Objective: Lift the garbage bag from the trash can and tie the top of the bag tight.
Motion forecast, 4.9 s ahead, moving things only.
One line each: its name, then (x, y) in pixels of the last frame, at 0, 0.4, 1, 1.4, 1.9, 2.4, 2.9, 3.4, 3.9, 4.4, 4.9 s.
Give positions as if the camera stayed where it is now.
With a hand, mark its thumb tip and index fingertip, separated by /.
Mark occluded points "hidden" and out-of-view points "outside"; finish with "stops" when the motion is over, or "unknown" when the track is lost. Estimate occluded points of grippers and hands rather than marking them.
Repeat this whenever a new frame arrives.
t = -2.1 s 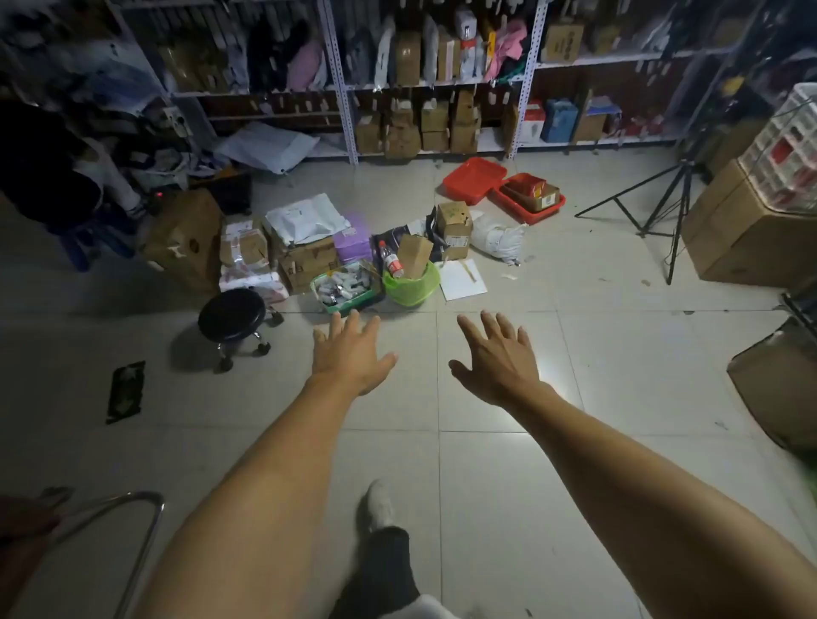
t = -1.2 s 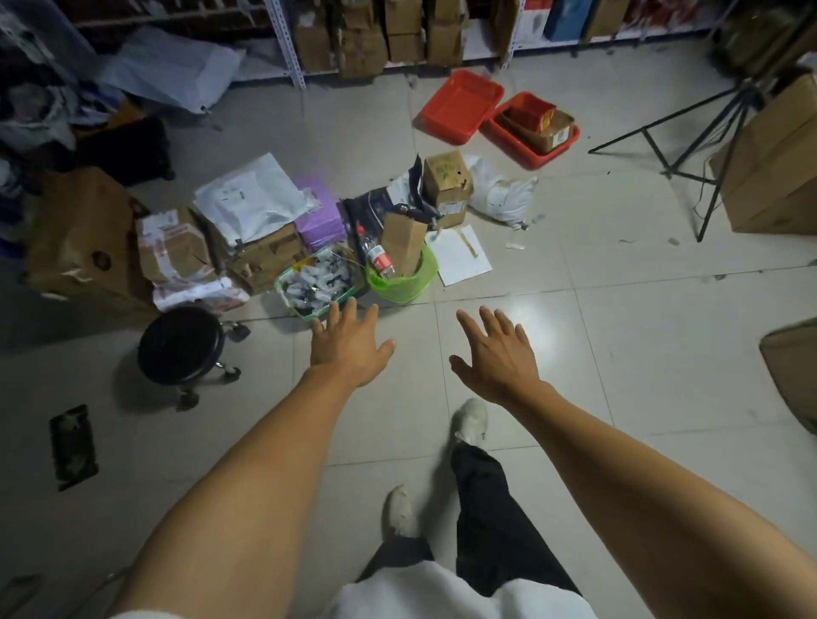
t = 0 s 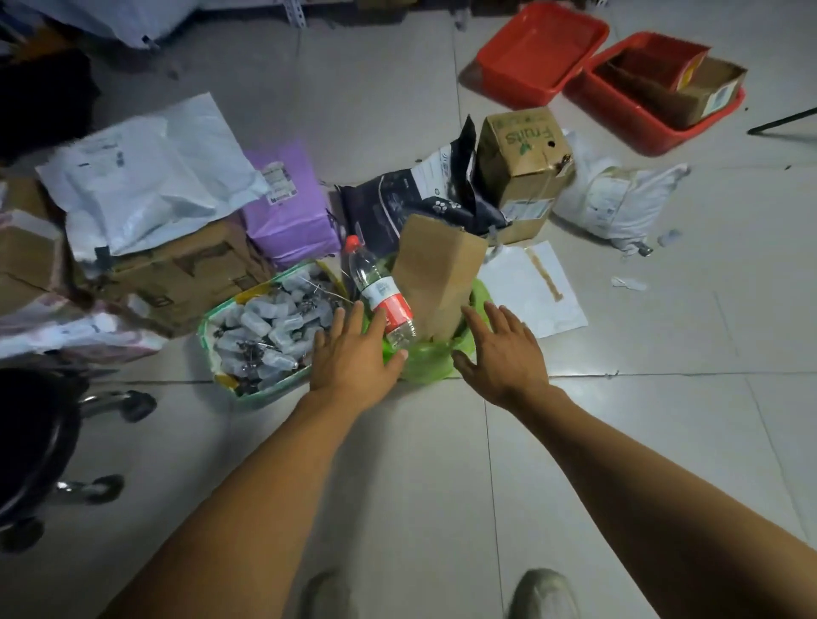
green garbage bag: (431, 355) (431, 355) (431, 355) (431, 355) (431, 355) (424, 353) (424, 354) (425, 355) (428, 354) (425, 352) (416, 343)
plastic bottle with red cap and label: (380, 294) (380, 294) (392, 300) (389, 305) (396, 308) (388, 290) stops
small plain cardboard box: (435, 274) (435, 274) (433, 270) (434, 265) (438, 261) (439, 249) stops
left hand: (402, 350)/(379, 304) (401, 321)/(362, 273) (415, 331)/(383, 279) (397, 306)/(367, 271) (416, 321)/(369, 273) (354, 304)/(360, 297) (364, 312)/(376, 324) (357, 309)/(364, 312) (377, 335)/(377, 327) (370, 338)/(374, 338) (349, 312)/(356, 310)
right hand: (450, 348)/(467, 302) (445, 311)/(463, 270) (420, 330)/(446, 278) (436, 297)/(453, 275) (431, 300)/(467, 273) (485, 313)/(480, 307) (479, 329)/(494, 311) (483, 337)/(474, 336) (485, 314)/(478, 316) stops

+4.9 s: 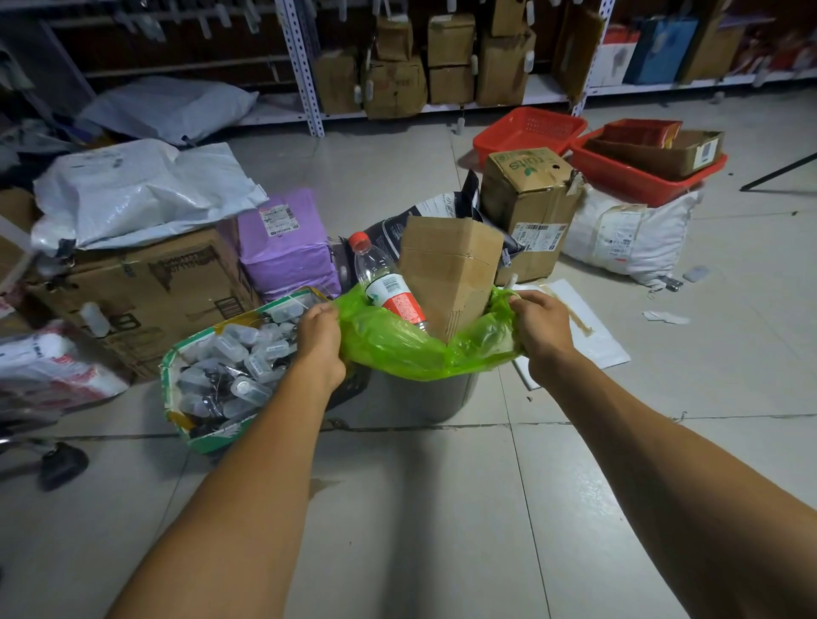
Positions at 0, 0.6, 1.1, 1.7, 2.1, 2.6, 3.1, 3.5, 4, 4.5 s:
green garbage bag: (425, 350) (423, 328) (428, 306) (425, 286) (430, 295) (430, 272) (426, 263) (427, 257) (422, 254) (428, 268)
left hand: (342, 307)/(351, 303) (358, 262)/(353, 265) (341, 218)/(351, 218) (345, 202)/(342, 220) (355, 226)/(358, 237) (340, 181)/(347, 207) (349, 183)/(342, 197) (319, 172)/(328, 189) (303, 172)/(315, 185) (363, 199)/(343, 228)
right hand: (512, 301)/(501, 296) (501, 273)/(500, 275) (516, 218)/(507, 219) (500, 220)/(507, 210) (502, 278)/(508, 281) (506, 250)/(501, 248) (513, 200)/(508, 206) (521, 180)/(509, 173) (524, 203)/(514, 208) (506, 215)/(500, 225)

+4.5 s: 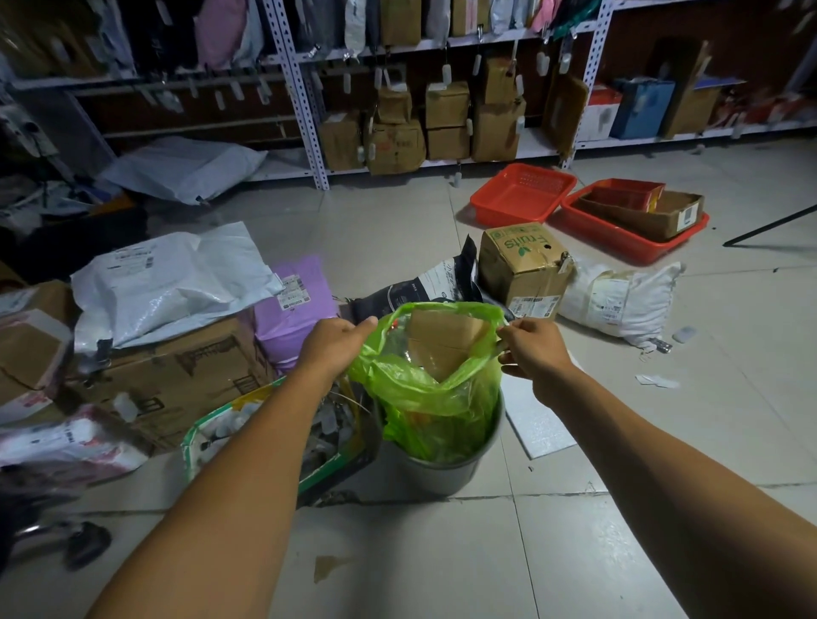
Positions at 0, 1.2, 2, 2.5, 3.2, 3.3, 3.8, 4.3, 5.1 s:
green garbage bag: (434, 388) (433, 384) (429, 376) (426, 371) (419, 366) (417, 366) (412, 370) (421, 372) (415, 377)
small plain cardboard box: (443, 345) (443, 345) (443, 345) (433, 338) (421, 329) (419, 329) (413, 333) (423, 337) hidden
left hand: (375, 316)/(357, 345) (342, 324)/(358, 323) (335, 270)/(333, 290) (358, 201)/(363, 221) (401, 224)/(398, 237) (412, 227)/(409, 240) (397, 235)/(410, 237) (404, 271)/(415, 288) (444, 292)/(448, 292)
right hand: (502, 328)/(497, 337) (496, 318)/(492, 328) (482, 266)/(479, 276) (471, 223)/(467, 230) (424, 254)/(424, 237) (408, 260)/(408, 243) (404, 255)/(404, 266) (433, 248)/(433, 253) (423, 257)/(425, 252)

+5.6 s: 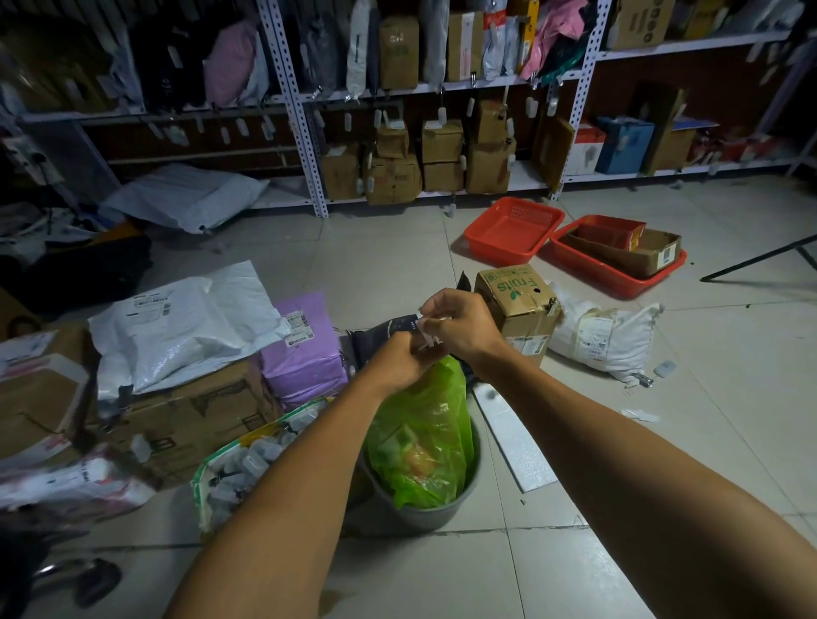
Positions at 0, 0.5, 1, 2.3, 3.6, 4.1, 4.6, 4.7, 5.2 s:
green garbage bag: (420, 431) (419, 429) (415, 428) (407, 432) (399, 436) (398, 439) (395, 440) (394, 440) (401, 444)
left hand: (448, 347)/(448, 351) (426, 332)/(418, 362) (395, 315)/(411, 327) (389, 327)/(403, 340) (325, 347)/(338, 357) (388, 335)/(391, 345) (379, 333)/(375, 318) (368, 347)/(375, 335) (390, 356)/(392, 355)
right hand: (421, 322)/(424, 317) (439, 333)/(436, 336) (415, 353)/(418, 357) (408, 343)/(408, 341) (464, 362)/(463, 362) (381, 361)/(386, 352) (377, 343)/(376, 353) (386, 344)/(384, 353) (404, 340)/(401, 344)

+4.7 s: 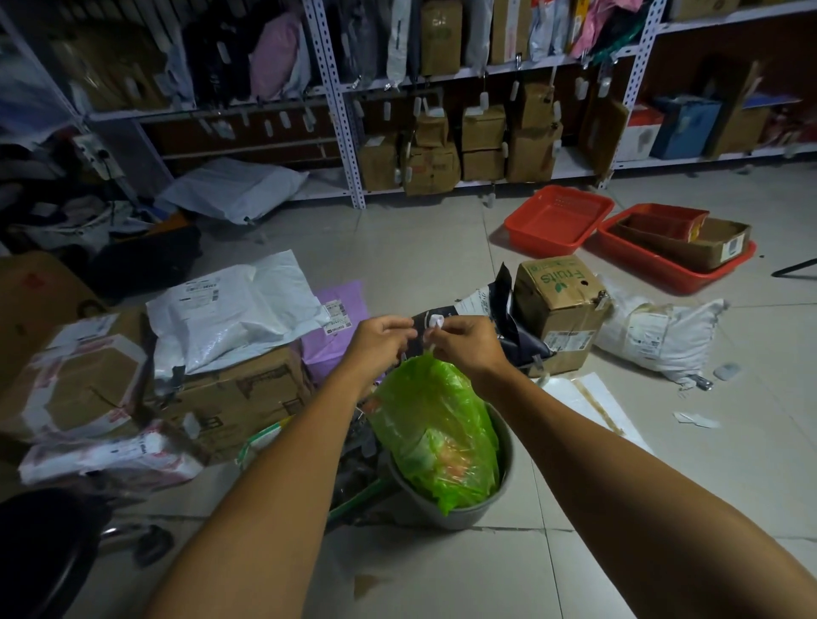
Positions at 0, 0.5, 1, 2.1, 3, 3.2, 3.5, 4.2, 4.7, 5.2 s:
left hand: (409, 336)/(416, 324) (430, 346)/(432, 345) (438, 360)/(446, 362) (419, 354)/(427, 373) (415, 377)/(403, 366) (415, 378)/(402, 368) (416, 381)/(405, 371) (416, 378)/(410, 373) (417, 387)/(425, 378) (422, 385)/(423, 380)
right hand: (427, 334)/(425, 343) (446, 330)/(443, 334) (453, 319)/(447, 316) (418, 367)/(423, 357) (422, 373)/(413, 374) (415, 373)/(416, 373) (422, 369)/(418, 374) (420, 382)/(418, 379) (433, 388)/(433, 390) (426, 386)/(422, 388)

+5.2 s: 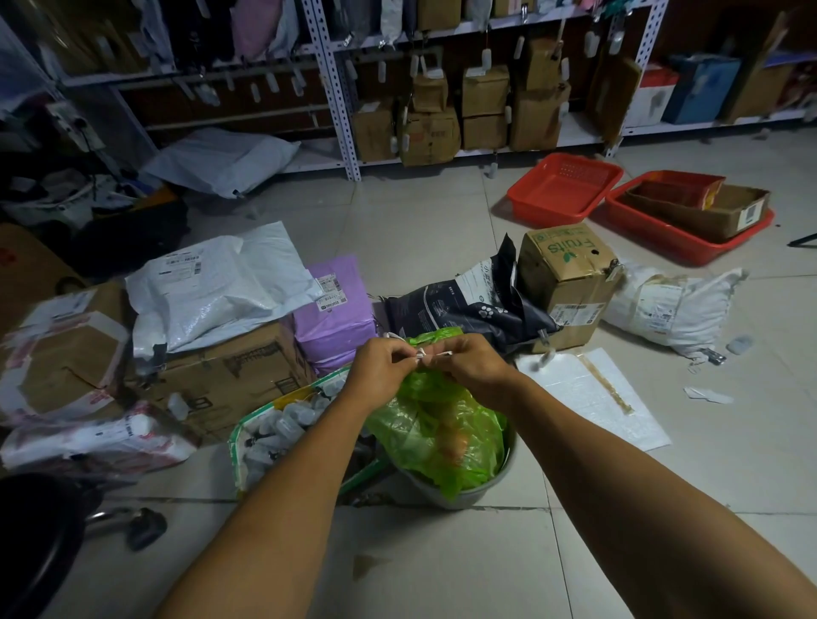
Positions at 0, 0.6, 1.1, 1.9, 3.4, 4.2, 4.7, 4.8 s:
green garbage bag: (438, 422) (435, 415) (430, 412) (449, 409) (464, 389) (470, 390) (461, 372) (466, 355)
plastic bottle with red cap and label: hidden hidden hidden (414, 398) (436, 386) (448, 426) stops
left hand: (421, 361)/(423, 355) (396, 358)/(395, 363) (363, 368)/(361, 365) (395, 418)/(395, 413) (429, 437)/(426, 403) (418, 449)/(423, 421) (366, 417)/(384, 412) (357, 403)/(368, 401)
right hand: (426, 362)/(422, 364) (454, 354)/(453, 358) (425, 356)/(430, 325) (467, 355)/(470, 339) (484, 306)/(484, 311) (507, 265)/(504, 268) (483, 242)/(477, 251) (481, 223)/(476, 236)

